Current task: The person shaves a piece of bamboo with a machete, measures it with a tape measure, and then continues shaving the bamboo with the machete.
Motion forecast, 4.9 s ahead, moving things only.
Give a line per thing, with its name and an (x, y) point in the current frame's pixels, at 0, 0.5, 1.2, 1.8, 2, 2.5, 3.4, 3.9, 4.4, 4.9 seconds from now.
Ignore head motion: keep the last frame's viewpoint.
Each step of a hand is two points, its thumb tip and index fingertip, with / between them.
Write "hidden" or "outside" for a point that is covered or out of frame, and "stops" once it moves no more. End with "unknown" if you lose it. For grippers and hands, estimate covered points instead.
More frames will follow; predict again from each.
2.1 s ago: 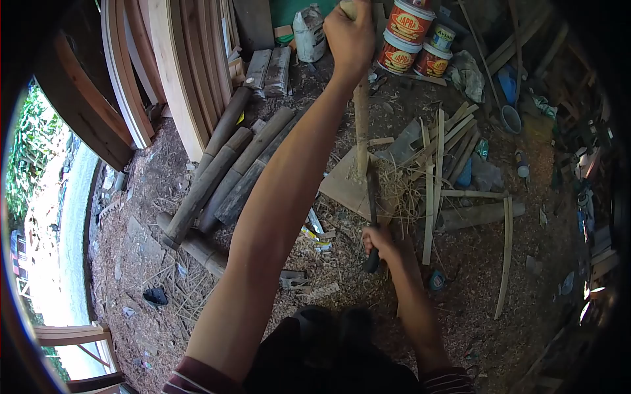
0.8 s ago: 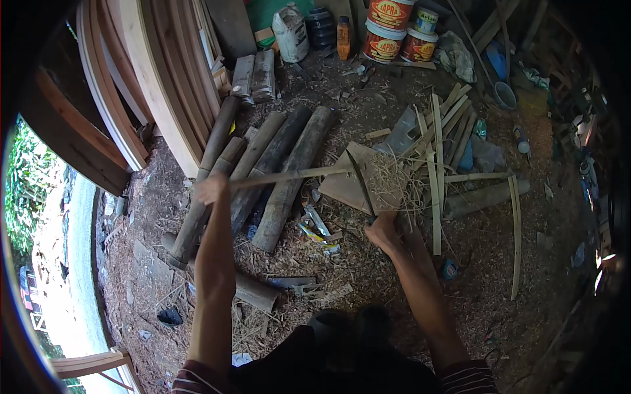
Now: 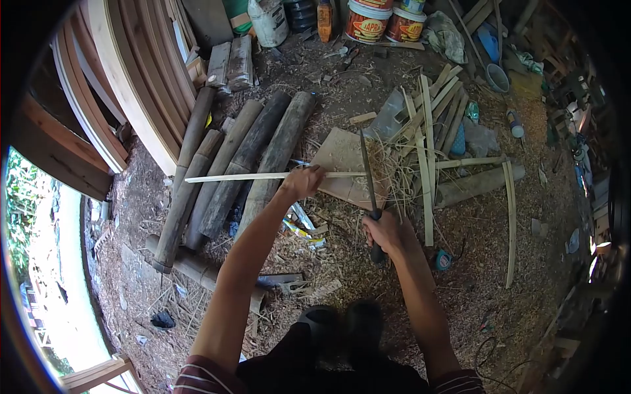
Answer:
long flat bamboo strip: (276, 176) (273, 187) (272, 189) (273, 190) (274, 197) (308, 214) stops
machete with dark handle: (372, 194) (367, 192) (365, 191) (364, 188) (367, 192) (400, 222) (415, 223) (411, 228) (404, 229) (408, 236)
left hand: (321, 178)/(321, 170) (329, 185)/(325, 175) (329, 186)/(322, 182) (328, 188)/(319, 177) (332, 199)/(325, 185) (363, 225)/(360, 206) (370, 222)/(368, 208) (370, 225)/(366, 210) stops
right hand: (364, 218)/(369, 228) (359, 209)/(363, 220) (368, 201)/(365, 222) (363, 199)/(362, 212) (369, 204)/(367, 226) (400, 238)/(393, 262) (411, 241)/(400, 255) (409, 243)/(397, 261) (401, 248)/(396, 264) (412, 249)/(401, 265)

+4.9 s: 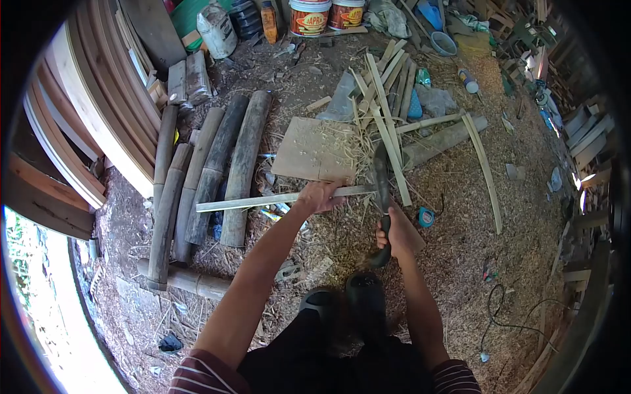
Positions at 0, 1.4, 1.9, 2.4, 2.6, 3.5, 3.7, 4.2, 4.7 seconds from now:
long flat bamboo strip: (286, 198) (286, 187) (285, 187) (286, 186) (283, 186) (278, 184) (272, 185) (257, 159) (252, 90)
machete with dark handle: (384, 197) (376, 191) (377, 191) (374, 189) (377, 192) (355, 190) (354, 190) (351, 183) (325, 140)
left hand: (346, 198)/(341, 182) (342, 187)/(342, 177) (343, 183)/(344, 174) (347, 182)/(344, 174) (342, 184)/(339, 177) (279, 169)/(271, 163) (274, 195)/(267, 193) (240, 152)/(245, 151) (251, 81)/(249, 87)
right hand: (391, 209)/(384, 227) (377, 201)/(373, 220) (384, 196)/(376, 215) (372, 202)/(372, 218) (382, 199)/(372, 217) (358, 207)/(363, 222) (355, 206)/(360, 220) (353, 202)/(359, 216) (322, 169)/(331, 178)

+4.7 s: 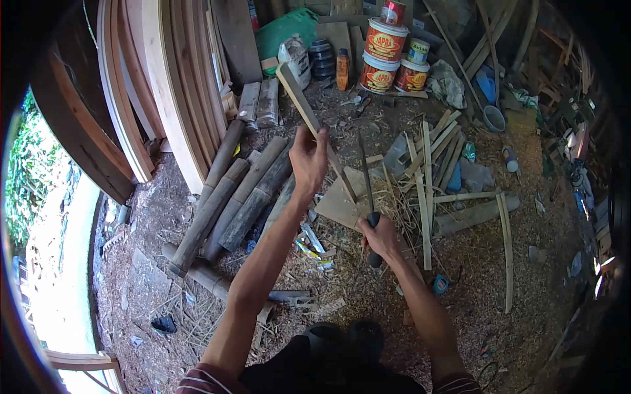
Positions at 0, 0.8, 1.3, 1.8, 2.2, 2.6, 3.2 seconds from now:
long flat bamboo strip: (320, 138) (331, 143) (334, 139) (330, 136) (336, 134) (341, 134) (347, 131)
machete with dark handle: (369, 195) (361, 182) (362, 180) (365, 172) (361, 196) (366, 213) (359, 205)
left hand: (322, 130)/(318, 134) (315, 68)/(315, 80) (314, 63)/(322, 80) (303, 63)/(308, 75) (316, 59)/(322, 75) (324, 56)/(327, 71) (335, 53)/(337, 70)
right hand: (360, 220)/(366, 229) (352, 206)/(357, 215) (353, 206)/(357, 212) (355, 199)/(360, 208) (356, 218)/(360, 224) (359, 234)/(364, 240) (352, 231)/(356, 239)

